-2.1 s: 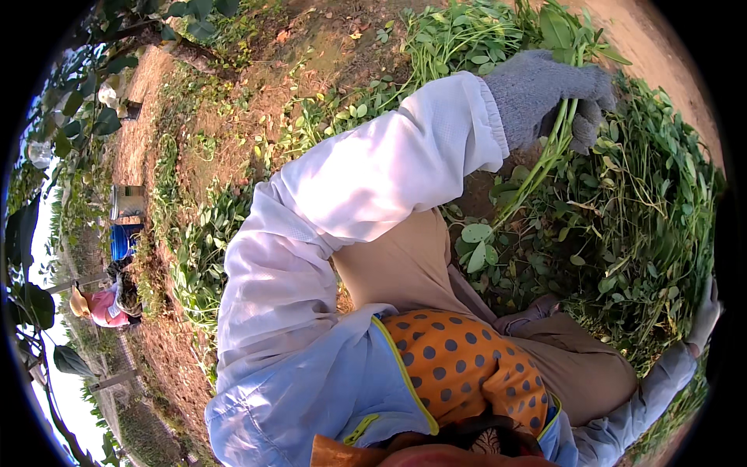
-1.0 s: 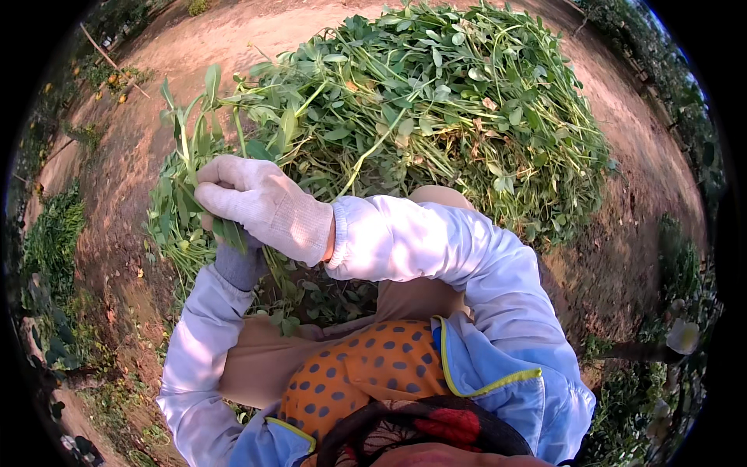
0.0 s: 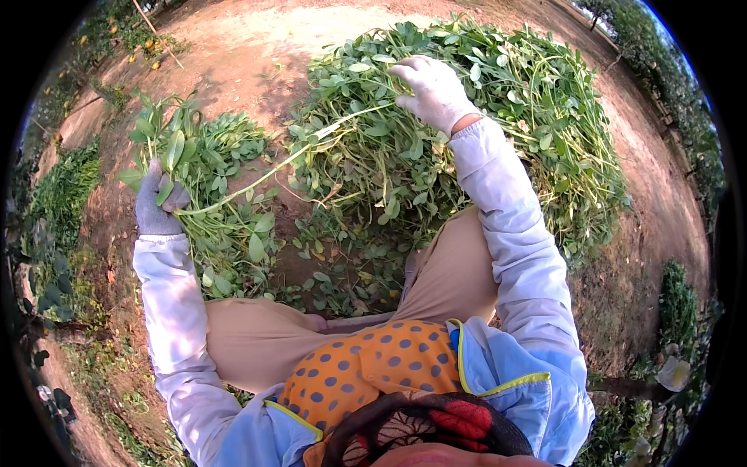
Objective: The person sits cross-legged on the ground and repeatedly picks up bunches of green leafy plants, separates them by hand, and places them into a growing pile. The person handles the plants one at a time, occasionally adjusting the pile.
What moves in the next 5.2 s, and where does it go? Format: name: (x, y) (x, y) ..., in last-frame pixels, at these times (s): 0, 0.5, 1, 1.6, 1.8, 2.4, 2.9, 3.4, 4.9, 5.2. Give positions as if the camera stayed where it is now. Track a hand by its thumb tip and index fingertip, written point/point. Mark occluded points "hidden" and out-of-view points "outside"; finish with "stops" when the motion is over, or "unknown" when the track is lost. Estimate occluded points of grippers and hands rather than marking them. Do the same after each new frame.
bunch of leafy green stems: (177, 193) (224, 168) (274, 179) (177, 175) (187, 174) (216, 169) (258, 192) (191, 165) (228, 160) (286, 170)
long leafy green stem: (286, 161) (304, 202) (302, 201) hidden hidden hidden hidden hidden hidden hidden
leafy green stem: hidden hidden hidden (427, 75) (431, 79) (324, 67) (260, 115) (183, 76) hidden hidden
leafy green stem: hidden hidden hidden hidden hidden hidden hidden hidden (410, 90) (307, 114)
left hand: (154, 163)/(163, 164) (227, 162)/(246, 147) (302, 178)/(307, 165) (178, 155)/(185, 151) (173, 158)/(177, 167) (211, 146)/(226, 136) (268, 166)/(283, 160) (173, 150)/(185, 154) (224, 147)/(234, 150) (306, 180)/(311, 165)
right hand: (396, 93)/(395, 73) (271, 153)/(262, 159) (282, 139)/(276, 126) (441, 93)/(452, 91) (442, 101)/(449, 95) (348, 103)/(341, 107) (265, 153)/(263, 148) (403, 76)/(403, 71) (413, 74)/(405, 72) (305, 156)/(308, 153)

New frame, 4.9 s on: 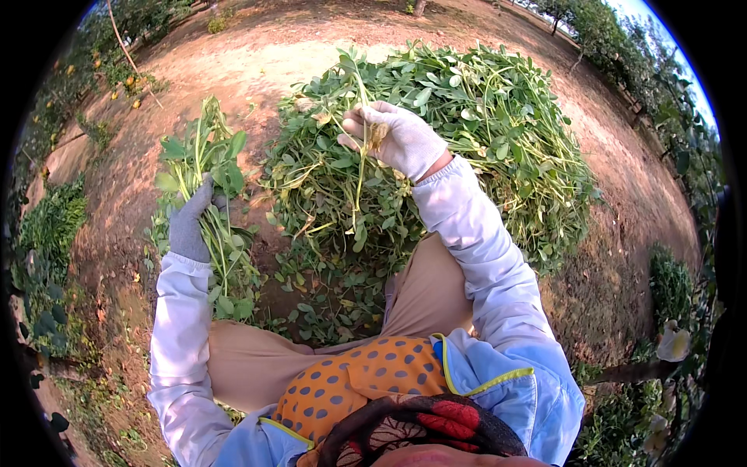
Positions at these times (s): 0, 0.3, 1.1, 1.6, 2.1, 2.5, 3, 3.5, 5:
bunch of leafy green stems: (208, 198) (260, 205) (172, 206) (176, 208) (185, 208) (188, 212) (246, 209) (201, 213) (233, 199)
leafy green stem: (364, 123) (275, 152) (229, 143) hidden hidden hidden hidden hidden hidden
leafy green stem: hidden hidden hidden (408, 97) (400, 78) (385, 51) (243, 174) hidden hidden
left hand: (204, 186)/(213, 189) (278, 213)/(282, 199) (152, 184)/(159, 194) (156, 187)/(165, 189) (167, 183)/(178, 186) (174, 187)/(183, 187) (249, 186)/(262, 175) (181, 182)/(196, 173) (243, 199)/(246, 180)
right hand: (366, 107)/(359, 106) (275, 191)/(278, 189) (417, 121)/(421, 115) (425, 114)/(427, 105) (411, 97)/(413, 88) (415, 86)/(410, 83) (269, 221)/(264, 204) (339, 125)/(343, 119) (275, 148)/(277, 148)

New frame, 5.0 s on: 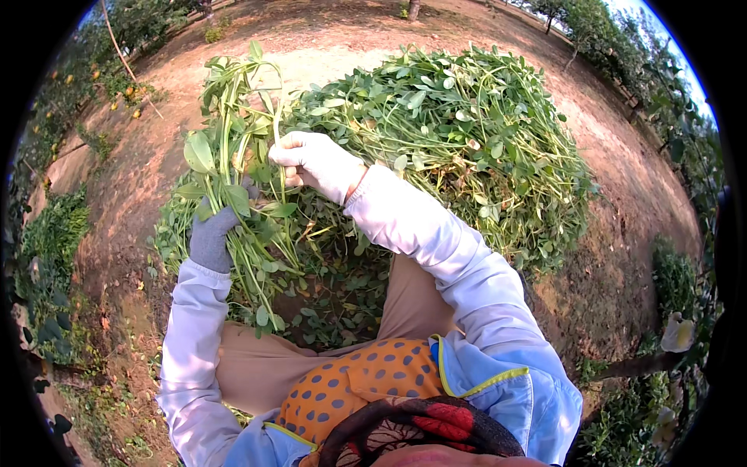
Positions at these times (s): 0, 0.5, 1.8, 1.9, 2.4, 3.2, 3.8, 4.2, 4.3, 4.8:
bunch of leafy green stems: (233, 204) (253, 221) (200, 224) (205, 222) (238, 225) (206, 215) (172, 233) (181, 226) (185, 224) (192, 230)
leafy green stem: (277, 123) (278, 146) hidden hidden hidden hidden hidden hidden hidden hidden
leafy green stem: hidden hidden (385, 100) (379, 98) (311, 127) (221, 224) hidden hidden hidden hidden
leafy green stem: hidden hidden hidden hidden hidden hidden hidden (414, 114) (421, 110) (412, 80)
left hand: (243, 204)/(246, 186) (256, 225)/(264, 208) (180, 197)/(192, 193) (186, 197)/(197, 193) (227, 201)/(240, 205) (182, 189)/(194, 187) (140, 208)/(146, 199) (154, 198)/(162, 192) (158, 194)/(166, 191) (168, 198)/(174, 203)
right hand: (273, 154)/(275, 154) (265, 161)/(270, 170) (400, 114)/(397, 114) (395, 113)/(391, 112) (308, 146)/(310, 134) (245, 237)/(238, 218) (413, 126)/(420, 118) (417, 116)/(420, 112) (429, 111)/(431, 108) (411, 89)/(407, 90)

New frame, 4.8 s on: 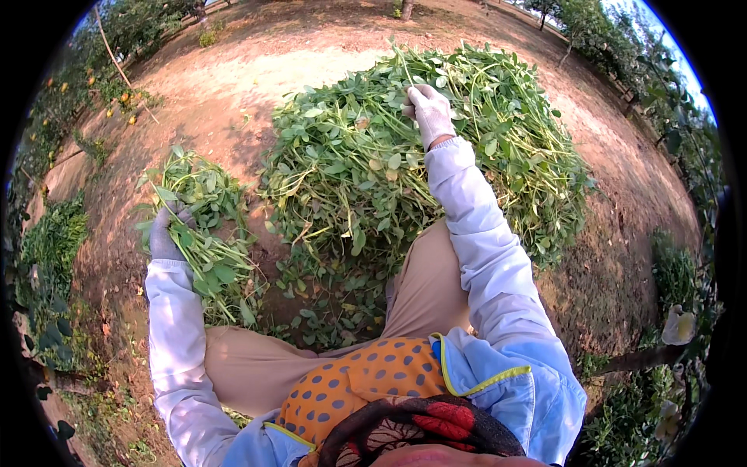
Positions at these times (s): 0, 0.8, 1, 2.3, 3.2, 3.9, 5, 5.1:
bunch of leafy green stems: (193, 231) (251, 218) (241, 219) (198, 227) (235, 219) (192, 213) (219, 222) (224, 223)
leafy green stem: (410, 79) (265, 159) (257, 161) hidden hidden hidden hidden hidden
leafy green stem: hidden hidden hidden hidden hidden hidden (260, 164) (235, 183)
left hand: (169, 200)/(174, 205) (260, 216)/(270, 210) (239, 207)/(249, 206) (176, 197)/(183, 199) (223, 196)/(236, 198) (170, 194)/(176, 199) (200, 196)/(211, 202) (207, 199)/(219, 203)
right hand: (409, 89)/(405, 90) (262, 204)/(265, 197) (266, 184)/(273, 183) (404, 124)/(403, 123) (255, 208)/(254, 204) (320, 107)/(323, 102) (267, 181)/(270, 170) (249, 207)/(249, 195)

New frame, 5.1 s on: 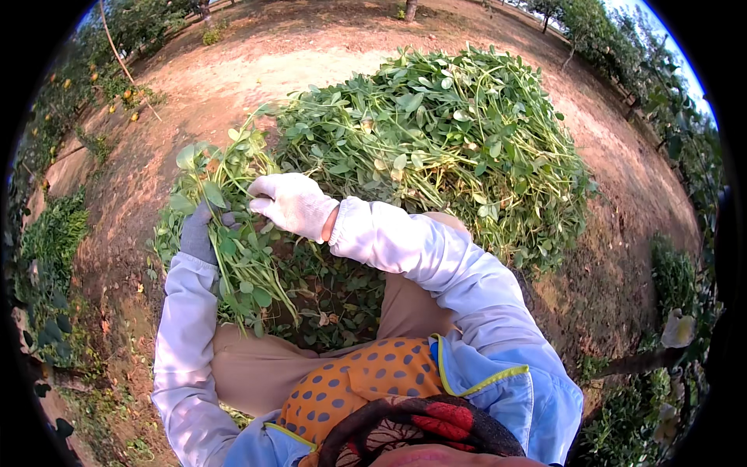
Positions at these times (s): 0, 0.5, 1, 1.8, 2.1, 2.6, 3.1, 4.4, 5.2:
bunch of leafy green stems: (228, 222) (220, 222) (198, 230) (224, 221) (218, 216) (196, 213) (145, 190) (196, 242) (200, 211)
leafy green stem: (239, 181) (211, 165) (186, 153) hidden hidden hidden hidden hidden hidden
leafy green stem: hidden hidden hidden (232, 169) (216, 207) hidden hidden hidden hidden
left hand: (210, 197)/(223, 202) (210, 200)/(217, 202) (176, 203)/(184, 207) (203, 191)/(213, 200) (206, 196)/(214, 199) (198, 190)/(201, 193) (123, 179)/(133, 179) (178, 270)/(175, 270) (258, 221)/(249, 210)
right hand: (253, 205)/(253, 194) (252, 213)/(249, 200) (409, 143)/(415, 139) (260, 198)/(261, 188) (231, 238)/(235, 225) (280, 148)/(277, 138) (341, 132)/(339, 126) (366, 114)/(365, 110) (388, 134)/(390, 131)

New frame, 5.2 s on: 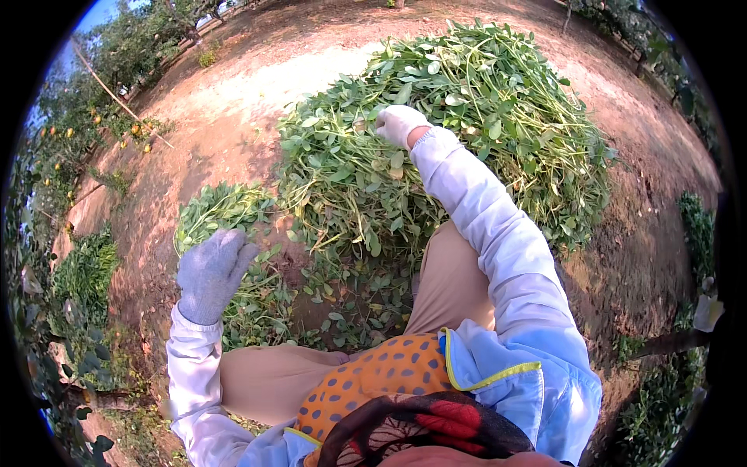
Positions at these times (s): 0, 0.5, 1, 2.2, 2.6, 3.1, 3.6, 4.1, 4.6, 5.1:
thin curved green stem: hidden hidden (262, 193) (246, 251) (244, 248) (251, 249) (270, 254) (229, 276) (232, 277) (240, 282)
leafy green sprig: hidden hidden hidden hidden (340, 142) (291, 128) (240, 165) (203, 193) (210, 183) (223, 199)
leafy green stem: hidden hidden hidden hidden hidden hidden hidden hidden (372, 108) (255, 171)
left hand: (253, 248)/(242, 240) (280, 297)/(278, 281) (283, 254)/(276, 221) (225, 215)/(246, 215) (228, 217)/(248, 215) (237, 217)/(253, 211) (258, 216)/(274, 213) (201, 219)/(219, 217) (209, 215)/(228, 214) (232, 222)/(240, 211)
right hand: (378, 132)/(380, 129) (380, 140)/(382, 134) (286, 205)/(284, 199) (372, 136)/(378, 131) (342, 167)/(347, 163) (284, 139)/(286, 140) (264, 189)/(258, 187) (411, 149)/(409, 139) (393, 128)/(394, 124) (308, 187)/(309, 182)

